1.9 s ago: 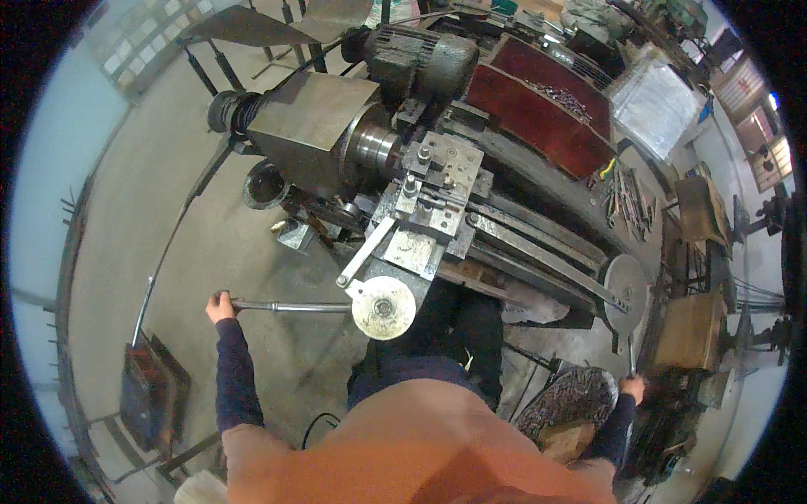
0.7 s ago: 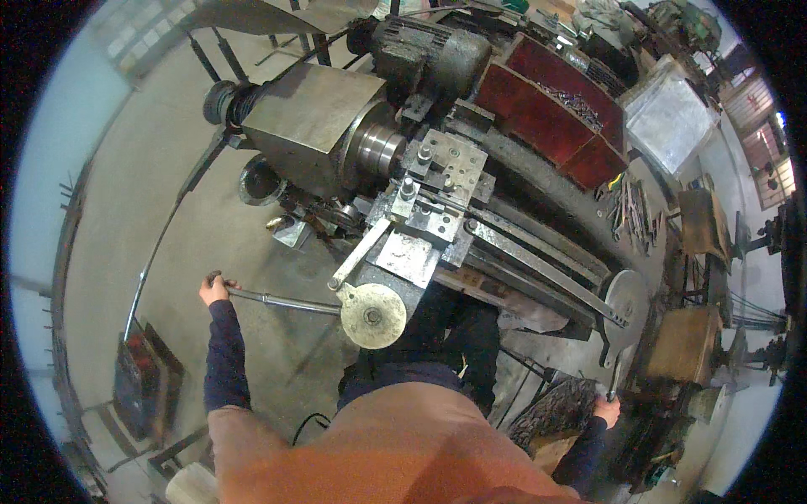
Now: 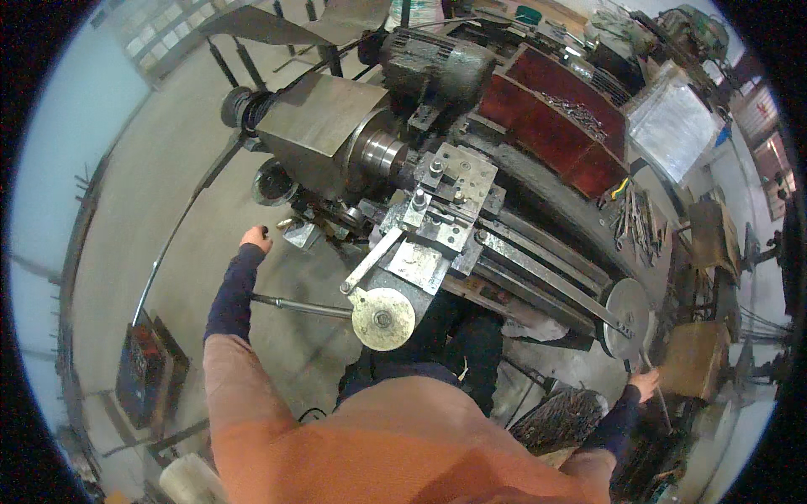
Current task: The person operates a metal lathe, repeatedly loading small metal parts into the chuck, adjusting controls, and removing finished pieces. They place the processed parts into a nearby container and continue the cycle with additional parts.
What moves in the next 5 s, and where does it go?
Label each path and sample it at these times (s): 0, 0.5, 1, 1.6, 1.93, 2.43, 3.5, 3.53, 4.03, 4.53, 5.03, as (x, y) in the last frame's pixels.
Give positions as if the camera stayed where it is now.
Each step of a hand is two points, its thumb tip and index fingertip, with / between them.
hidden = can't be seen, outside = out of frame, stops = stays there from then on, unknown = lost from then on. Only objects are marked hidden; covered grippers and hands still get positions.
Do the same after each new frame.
long curved steel collet lever: (177, 229) (177, 229) (177, 229) (211, 241) (212, 236) (239, 244) stops
small cylindrical metal part: hidden hidden hidden (403, 157) (565, 106) hidden hidden hidden hidden hidden hidden
small cylindrical metal part: hidden hidden hidden hidden hidden hidden (548, 454) (554, 453) (496, 333) (478, 319) (457, 315)
left hand: (265, 241)/(261, 233) (306, 231)/(300, 228) (271, 221)/(268, 216) (218, 278)/(204, 282) (228, 261)/(209, 251) (307, 273)/(307, 264) (299, 260)/(302, 254) (298, 260)/(302, 253) (475, 324)/(484, 329) (469, 318)/(472, 322) (454, 320)/(444, 317)
right hand: (638, 372)/(655, 367) (595, 394)/(600, 390) (556, 221)/(556, 195) (414, 168)/(418, 158) (567, 134)/(568, 110) (622, 396)/(631, 384) (535, 456)/(542, 447) (542, 458)/(549, 446) (502, 386)/(495, 351) (481, 365)/(477, 333) (464, 359)/(454, 332)

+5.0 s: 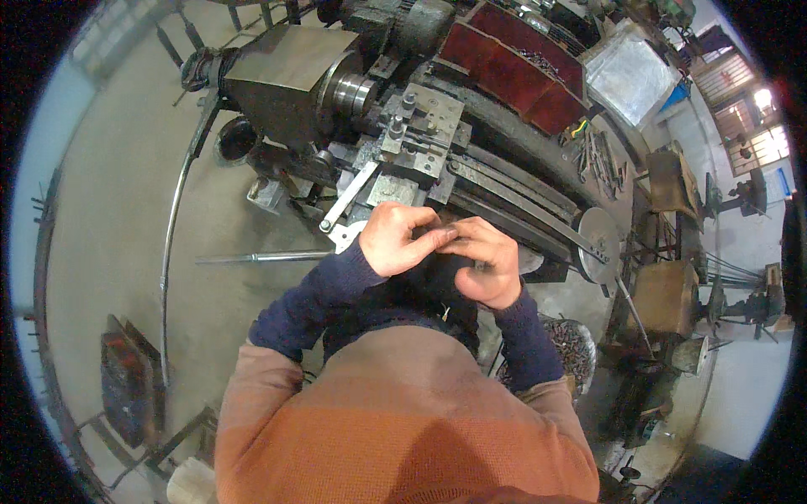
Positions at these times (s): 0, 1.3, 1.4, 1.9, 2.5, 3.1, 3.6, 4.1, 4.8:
steel carriage feed lever on grey disc: (636, 318) (636, 318) (636, 318) (636, 318) (636, 318) (639, 322) (629, 320) (604, 319) (599, 316)
long curved steel collet lever: (169, 233) (177, 197) (176, 200) (143, 204) (143, 196) stops
small cylindrical metal part: (448, 229) (379, 109) (374, 111) (389, 102) hidden hidden hidden hidden hidden
left hand: (446, 234)/(434, 234) (182, 268)/(167, 257) (182, 265)/(168, 259) (130, 243)/(128, 240) (217, 183)/(216, 175) (230, 204)/(227, 194) (201, 246)/(204, 246) (202, 254)/(197, 249) (197, 250)/(194, 247)
right hand: (460, 275)/(447, 247) (390, 111)/(385, 105) (388, 111)/(382, 103) (390, 111)/(388, 105) (430, 111)/(422, 97) (613, 276)/(619, 269) (614, 306)/(623, 302) (593, 331)/(603, 329) (592, 328)/(603, 324)

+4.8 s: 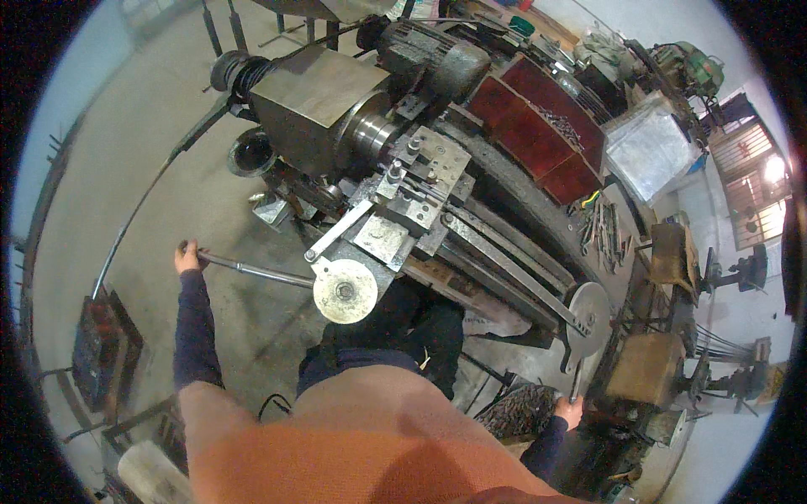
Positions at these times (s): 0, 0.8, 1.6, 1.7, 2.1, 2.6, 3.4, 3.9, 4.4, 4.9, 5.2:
straight steel cross-slide lever on pale disc: (252, 270) (292, 231) (290, 233) (290, 233) (271, 218) stops
steel carriage feed lever on grey disc: (575, 388) (580, 388) (611, 386) (612, 391) (607, 400) stops
long curved steel collet lever: (149, 189) (149, 189) (149, 189) (149, 189) (149, 189) (149, 189) (155, 175) (178, 213) (158, 224) stops
small cylindrical metal part: hidden hidden hidden hidden hidden hidden (397, 147) (378, 138) (372, 212) (376, 223) (377, 171)
left hand: (191, 244)/(190, 240) (263, 173)/(261, 177) (256, 177)/(254, 182) (258, 176)/(256, 179) (252, 197)/(246, 190) (274, 203)/(264, 203) (167, 173)/(164, 168) (176, 235)/(162, 241) (354, 200)/(370, 217) (372, 219)/(374, 230) (307, 192)/(311, 178)
right hand: (566, 399)/(578, 395) (570, 400)/(576, 405) (598, 372)/(606, 373) (597, 374)/(610, 374) (547, 396)/(562, 390) (554, 372)/(563, 361) (401, 161)/(400, 147) (385, 154)/(390, 140) (390, 258)/(372, 225) (385, 256)/(369, 237) (394, 197)/(385, 181)

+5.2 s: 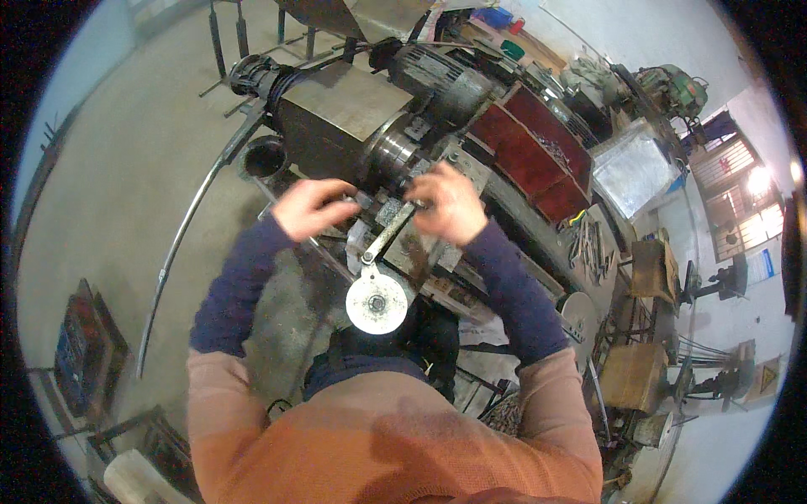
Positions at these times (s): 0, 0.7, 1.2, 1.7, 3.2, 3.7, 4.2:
straight steel cross-slide lever on pale disc: (311, 244) (311, 244) (311, 244) (311, 244) (299, 247) (298, 240) (274, 241)
steel carriage feed lever on grey disc: (599, 398) (599, 398) (599, 398) (599, 398) (564, 394) (600, 397) (599, 394)
long curved steel collet lever: (183, 227) (180, 224) (150, 178) (172, 179) stops
small cylindrical metal part: (410, 190) (414, 167) (417, 169) hidden hidden hidden hidden
left hand: (350, 206)/(349, 193) (182, 243)/(170, 241) (136, 198)/(134, 189) (263, 221)/(259, 216) (267, 187)/(260, 188) (260, 183)/(260, 190) (273, 213)/(260, 212)
right hand: (425, 215)/(418, 200) (419, 180)/(417, 171) (421, 180)/(418, 171) (539, 272)/(544, 250) (557, 406)/(564, 411) (584, 383)/(599, 380) (547, 390)/(556, 384)

